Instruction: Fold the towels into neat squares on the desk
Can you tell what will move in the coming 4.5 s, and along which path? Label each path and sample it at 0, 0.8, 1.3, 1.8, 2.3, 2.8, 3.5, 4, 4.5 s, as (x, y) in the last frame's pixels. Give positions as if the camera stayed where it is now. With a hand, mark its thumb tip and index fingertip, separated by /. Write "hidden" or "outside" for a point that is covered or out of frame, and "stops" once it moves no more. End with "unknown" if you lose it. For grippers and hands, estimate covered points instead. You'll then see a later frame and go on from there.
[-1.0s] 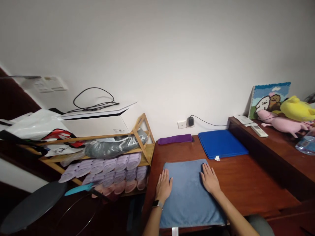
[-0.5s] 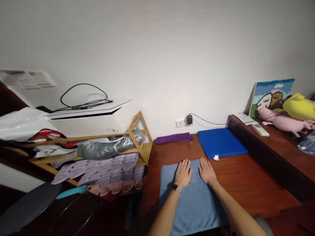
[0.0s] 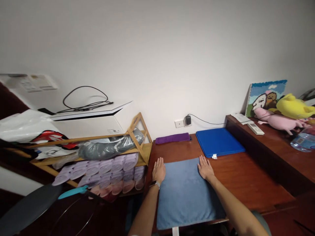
gray-blue square towel: (186, 190) (187, 189) (186, 190) (187, 191) (195, 216) (192, 200) (191, 192) stops
left hand: (165, 165)/(165, 158) (167, 191)/(170, 181) outside/(169, 228) (146, 230)/(160, 218) (134, 191)/(132, 180) (167, 171)/(169, 169) (174, 177)/(172, 169) (190, 169)/(188, 161) (170, 170)/(169, 163)
right hand: (198, 165)/(200, 157) (205, 183)/(201, 173) (225, 224)/(215, 212) (228, 216)/(218, 211) (253, 181)/(246, 173) (207, 165)/(204, 161) (203, 168)/(202, 160) stops

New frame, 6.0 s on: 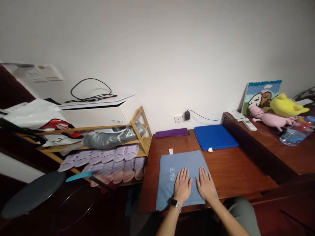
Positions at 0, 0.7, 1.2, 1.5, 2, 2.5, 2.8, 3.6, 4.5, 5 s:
left hand: (191, 179)/(190, 169) (195, 168)/(195, 160) (177, 175)/(176, 165) (205, 181)/(204, 171) (161, 185)/(160, 175) (194, 192)/(193, 178) (162, 204)/(160, 190) (145, 184)/(144, 179) (167, 168)/(167, 162) (172, 163)/(170, 156)
right hand: (196, 179)/(199, 169) (201, 168)/(201, 160) (204, 173)/(204, 164) (206, 182)/(204, 172) (204, 180)/(204, 170) (201, 186)/(201, 175) (204, 187)/(204, 175) (221, 175)/(217, 171) (200, 165)/(200, 159) (196, 158)/(196, 152)

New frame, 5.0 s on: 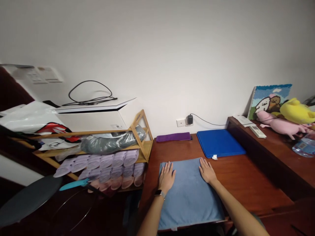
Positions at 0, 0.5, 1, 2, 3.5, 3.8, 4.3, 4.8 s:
left hand: (174, 172)/(172, 164) (175, 168)/(172, 161) (177, 168)/(175, 161) (202, 168)/(200, 159) (179, 172)/(177, 164) (165, 175)/(163, 167) (182, 175)/(181, 167) (172, 181)/(170, 172)
right hand: (200, 167)/(200, 159) (199, 166)/(199, 158) (200, 166)/(199, 158) (200, 166)/(199, 158) (203, 174)/(203, 165) (203, 173)/(203, 164) (204, 181)/(204, 171) (205, 182)/(204, 171)

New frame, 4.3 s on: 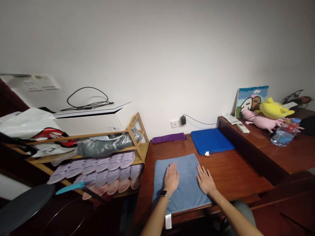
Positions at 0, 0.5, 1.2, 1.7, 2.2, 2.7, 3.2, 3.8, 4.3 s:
left hand: (177, 172)/(176, 164) (167, 178)/(166, 170) (162, 178)/(161, 169) (180, 181)/(179, 172) (161, 189)/(160, 178) (196, 187)/(194, 176) (159, 198)/(157, 187) (185, 166)/(184, 159) (158, 165)/(157, 159)
right hand: (197, 175)/(197, 167) (198, 176)/(198, 167) (198, 180)/(197, 171) (198, 180)/(198, 170) (199, 185)/(199, 174) (201, 189)/(200, 178) (201, 189)/(200, 179) (191, 163)/(191, 156) unknown

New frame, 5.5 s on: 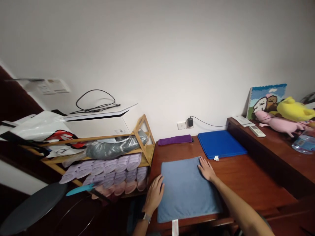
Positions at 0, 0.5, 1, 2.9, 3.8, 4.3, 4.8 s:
gray-blue square towel: (186, 186) (186, 189) (204, 200) (220, 141) stops
long purple towel: (174, 140) (174, 140) (174, 140) (174, 140) (174, 140) (170, 140) (182, 162)
right hand: (200, 165)/(200, 159) (221, 221)/(214, 211) (253, 206)/(243, 198) unknown

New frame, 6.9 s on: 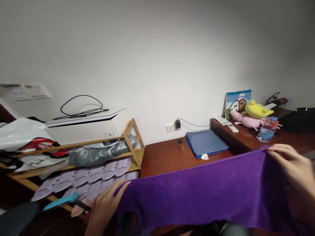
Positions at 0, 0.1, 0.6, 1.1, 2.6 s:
long purple towel: (202, 193) (195, 195) (187, 190) stops
left hand: (122, 187)/(126, 183) (135, 173)/(136, 173) (155, 186)/(153, 179) (153, 178)/(153, 173) (154, 177)/(152, 169)
right hand: (269, 153)/(267, 150) (246, 144)/(246, 145) (214, 175)/(213, 170) (214, 167)/(213, 161) (213, 164)/(213, 158)

